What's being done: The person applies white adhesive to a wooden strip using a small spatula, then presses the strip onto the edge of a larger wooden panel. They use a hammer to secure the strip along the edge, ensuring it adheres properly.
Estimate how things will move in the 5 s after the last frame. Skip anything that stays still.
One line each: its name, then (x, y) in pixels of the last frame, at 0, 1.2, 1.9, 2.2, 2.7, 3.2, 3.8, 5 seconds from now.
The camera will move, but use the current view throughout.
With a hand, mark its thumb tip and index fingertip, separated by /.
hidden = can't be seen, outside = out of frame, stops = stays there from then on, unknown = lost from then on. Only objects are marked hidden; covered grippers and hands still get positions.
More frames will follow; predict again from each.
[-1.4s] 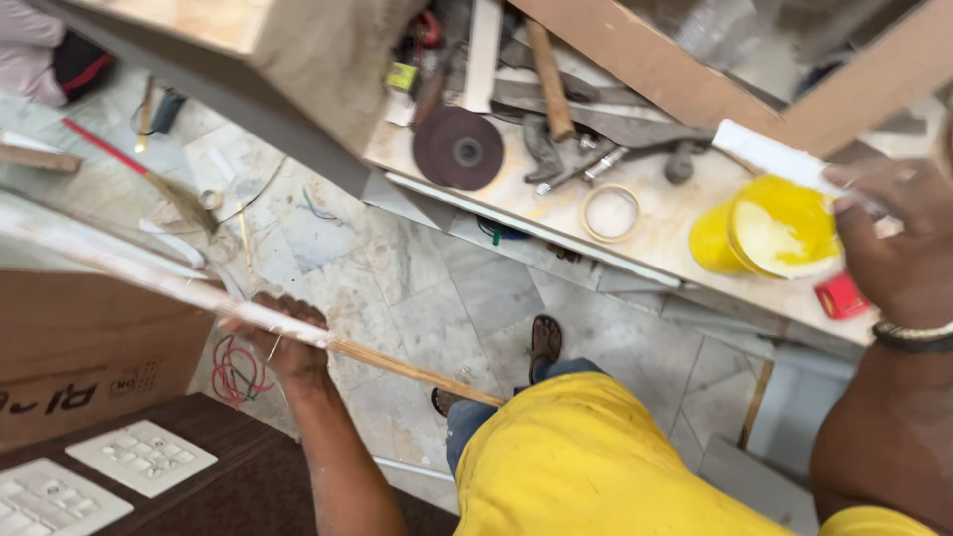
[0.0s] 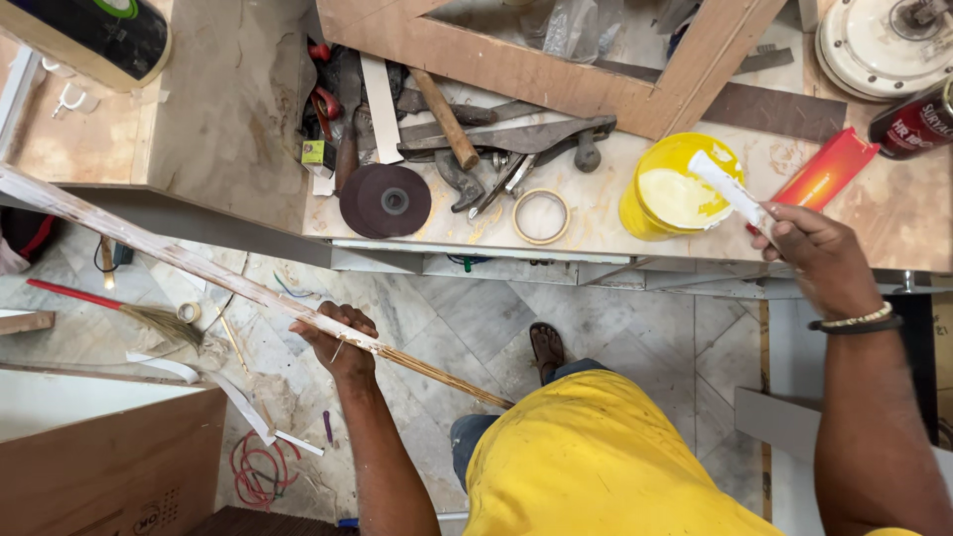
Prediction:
long plywood strip: (223, 278) (229, 353) (242, 346) (245, 349) (229, 343) (221, 354) (214, 374) (200, 345)
flat white glue spatula: (736, 195) (258, 336) (264, 346) (293, 348) (308, 346) (346, 278) (123, 368) (124, 353)
left hand: (292, 333)/(341, 326) (175, 375)/(232, 338) (180, 370)/(220, 318) (179, 369)/(226, 314) (186, 369)/(236, 322) (194, 384)/(234, 336) (223, 410)/(273, 360) (242, 386)/(291, 344)
right hand: (777, 226)/(761, 211) (294, 334)/(280, 321) (300, 336)/(278, 334) (334, 331)/(308, 336) (334, 327)/(324, 327) (374, 274)/(360, 271) (181, 342)/(152, 346) (178, 322)/(145, 331)

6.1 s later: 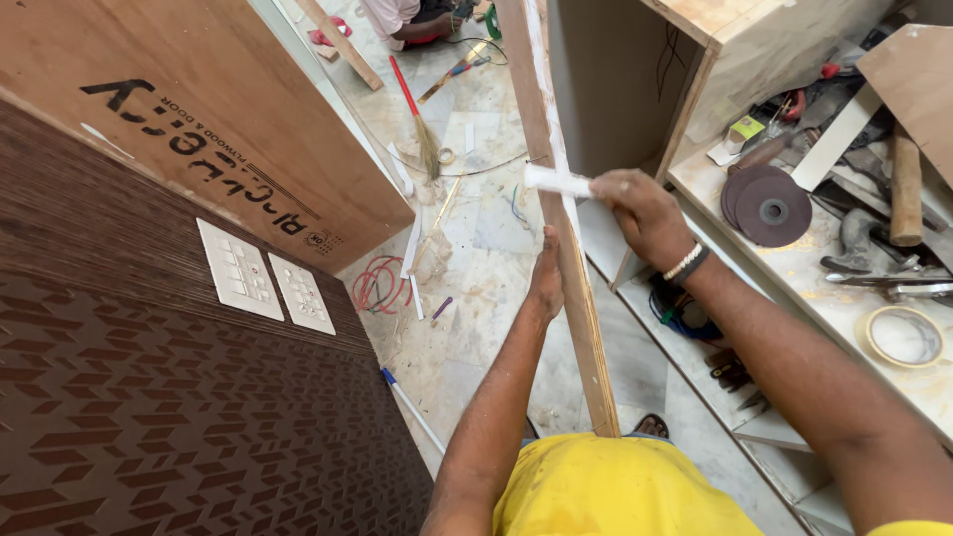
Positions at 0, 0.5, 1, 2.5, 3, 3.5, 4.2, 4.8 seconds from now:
long plywood strip: (557, 201) (545, 202) (533, 193) (525, 204) (528, 209) (524, 218) (519, 234) (490, 241)
flat white glue spatula: (566, 183) (595, 310) (551, 215) (572, 315) (563, 245) (567, 315) (555, 289) (588, 382)
left hand: (544, 234)/(574, 233) (533, 240)/(566, 240) (528, 248)/(548, 237) (528, 273)/(550, 271) (532, 272)/(552, 269) (527, 272)/(547, 270) (521, 273)/(551, 275) (493, 275)/(525, 285)
right hand: (613, 204)/(595, 186) (607, 327)/(604, 313) (594, 231)/(578, 219) (595, 333)/(591, 320) (601, 263)/(593, 251) (589, 335)/(585, 323) (591, 304)/(583, 293) (616, 396)/(608, 386)

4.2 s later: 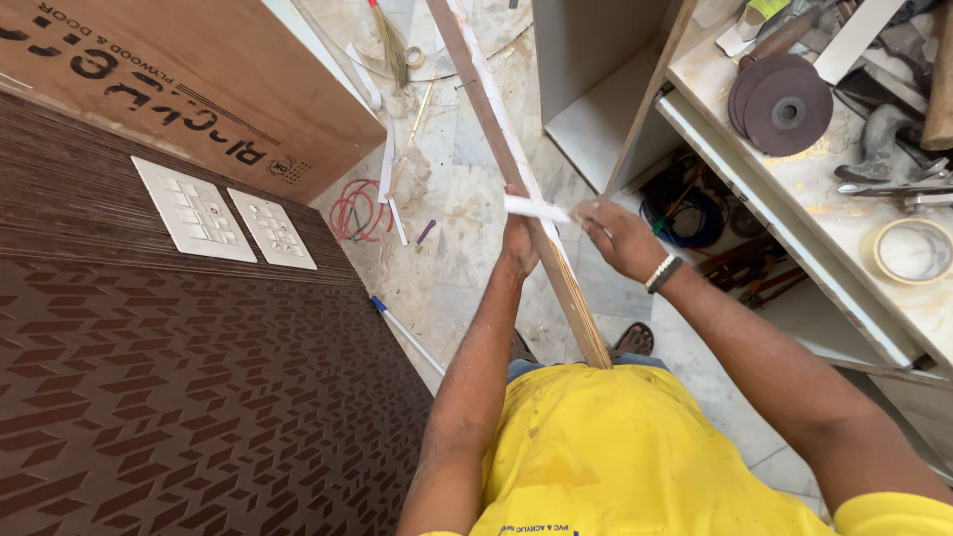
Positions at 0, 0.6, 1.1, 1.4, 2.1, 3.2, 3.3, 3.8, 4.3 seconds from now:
long plywood strip: (503, 146) (471, 156) (465, 180) (483, 189) (483, 192) (482, 191) (482, 188) (478, 181) (474, 179)
flat white glue spatula: (545, 211) (583, 306) (540, 242) (566, 251) (572, 288) (583, 315) (590, 314) (528, 296) (587, 323)
left hand: (507, 193)/(542, 192) (476, 197)/(513, 205) (463, 208)/(504, 213) (474, 206)/(511, 209) (472, 204)/(515, 214) (470, 203)/(512, 214) (470, 203)/(511, 213) (474, 205)/(517, 218) (469, 205)/(511, 211)
right hand: (586, 226)/(577, 214) (612, 320)/(604, 309) (565, 248)/(555, 245) (580, 260)/(570, 260) (597, 307)/(585, 292) (611, 325)/(602, 311) (621, 324)/(611, 312) (582, 291)/(563, 279) (623, 337)/(608, 323)

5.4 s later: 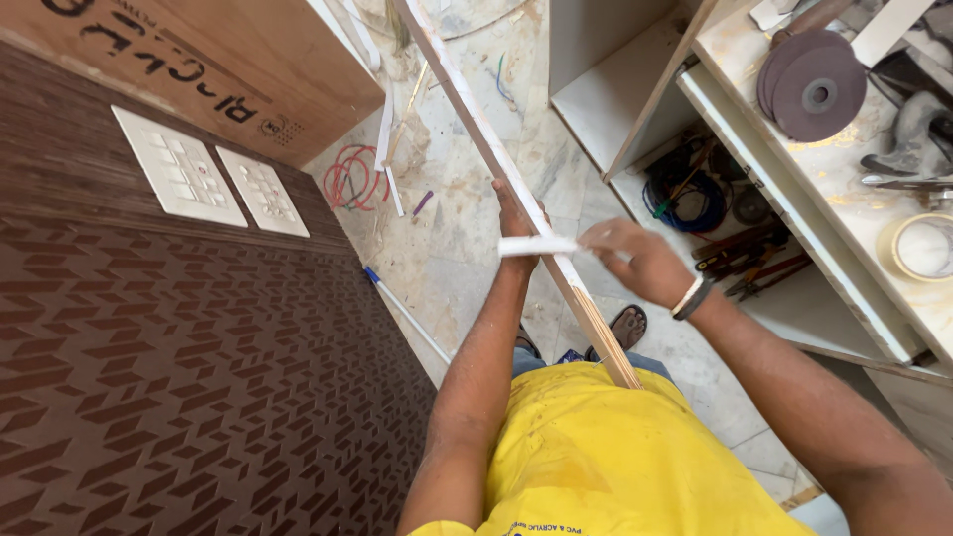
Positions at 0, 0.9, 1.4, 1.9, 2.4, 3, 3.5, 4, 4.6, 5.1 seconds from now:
long plywood strip: (491, 152) (488, 168) (483, 189) (484, 203) (487, 222) (486, 220) (502, 233) (519, 277) (526, 285) (529, 289)
flat white glue spatula: (542, 246) (546, 299) (622, 300) (554, 302) (615, 295) (580, 305) (610, 269) (581, 259) (565, 264) (546, 267)
left hand: (491, 186)/(529, 200) (485, 196)/(524, 206) (473, 206)/(511, 215) (476, 217)/(512, 220) (478, 233)/(504, 228) (483, 231)/(501, 223) (487, 236)/(509, 227) (496, 263)/(524, 254) (511, 269)/(545, 269) (512, 272)/(546, 276)
right hand: (597, 258)/(581, 241) (601, 299)/(584, 286) (663, 319)/(650, 305) (602, 314)/(587, 303) (659, 308)/(646, 297) (619, 327)/(606, 317) (654, 287)/(640, 285) (625, 272)/(610, 270) (604, 278)/(590, 278) (585, 279)/(573, 278)

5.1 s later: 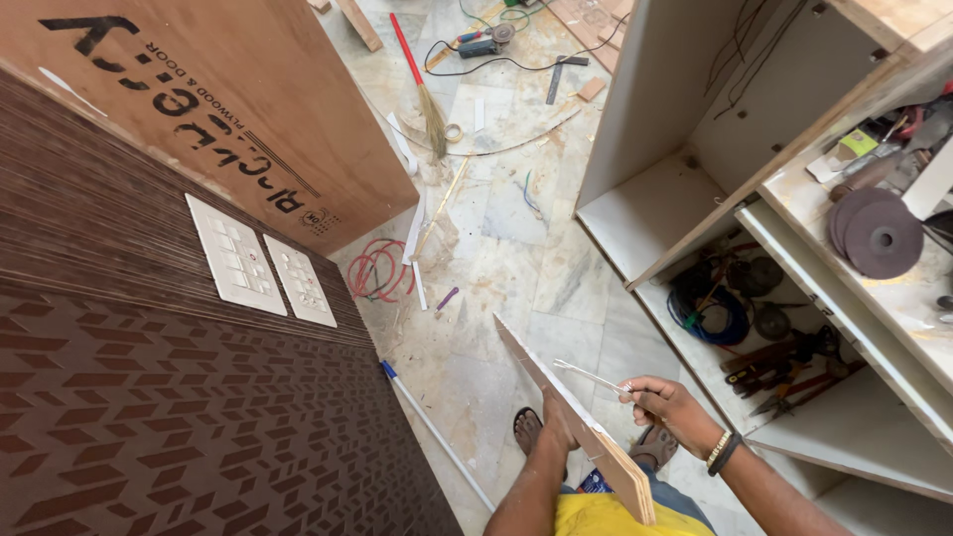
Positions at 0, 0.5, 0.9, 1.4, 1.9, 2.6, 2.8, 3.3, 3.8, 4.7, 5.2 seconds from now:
long plywood strip: (558, 399) (562, 400) (563, 410) (553, 410) (540, 395) (531, 395) (532, 398) (535, 396) (544, 398) (563, 416) (560, 417)
flat white glue spatula: (594, 378) (593, 376) (607, 377) (595, 400) (620, 442) (567, 454) (602, 458) (559, 438) (628, 465) (596, 468) (624, 444)
left hand: (542, 380)/(573, 386) (546, 387)/(582, 388) (545, 399)/(577, 406) (535, 398)/(557, 394) (528, 398)/(549, 388) (521, 398)/(553, 398) (521, 399)/(551, 400) (525, 400)/(552, 401) (526, 394)/(548, 387) (542, 406)/(574, 412) (539, 408)/(570, 412)
right hand: (637, 393)/(622, 391) (635, 392)/(621, 389) (652, 389)/(637, 389) (643, 413)/(630, 417) (670, 460)/(650, 450) (624, 441)/(599, 443) (659, 461)/(638, 458) (611, 422)/(589, 425) (679, 471)/(661, 469) (653, 464)/(637, 469) (685, 445)/(666, 446)

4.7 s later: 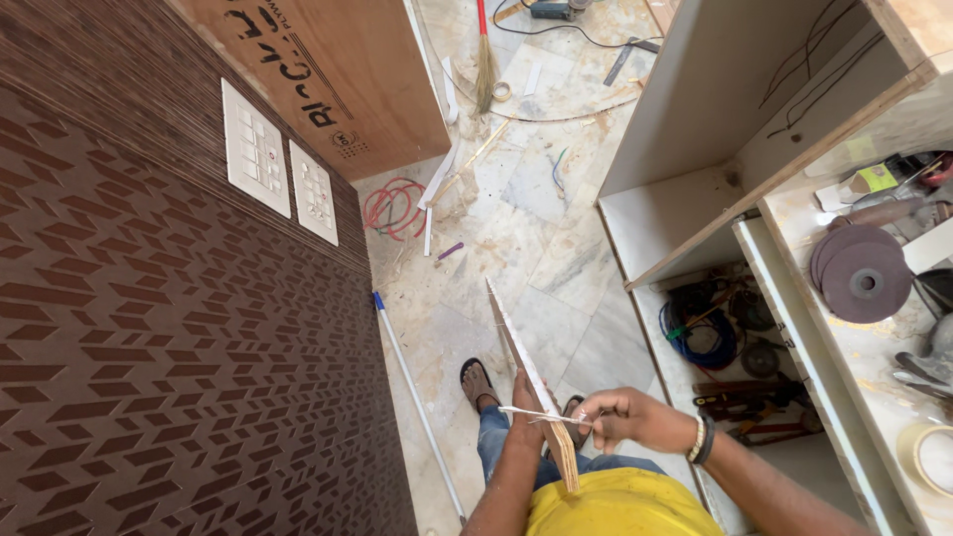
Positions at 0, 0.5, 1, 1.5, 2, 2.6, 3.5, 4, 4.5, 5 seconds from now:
long plywood strip: (532, 378) (529, 379) (529, 372) (514, 365) (511, 362) (511, 359) (509, 366) (516, 368) (518, 378) (512, 374)
flat white glue spatula: (542, 415) (574, 405) (552, 380) (539, 407) (541, 430) (527, 416) (518, 399) (513, 437) (550, 401) (558, 406)
left hand: (516, 363)/(543, 378) (512, 365)/(539, 377) (513, 362)/(540, 374) (502, 361)/(527, 366) (498, 361)/(524, 363) (497, 360)/(519, 358) (498, 367)/(520, 372) (503, 361)/(524, 374) (500, 357)/(525, 372) (497, 351)/(520, 367)
right hand: (594, 427)/(578, 428) (628, 422)/(611, 418) (602, 394)/(586, 391) (597, 410)/(573, 407) (605, 425)/(579, 426) (577, 402)/(557, 407) (566, 393)/(547, 398) (573, 425)/(554, 432) (591, 402)/(570, 404) (619, 420)/(598, 416)

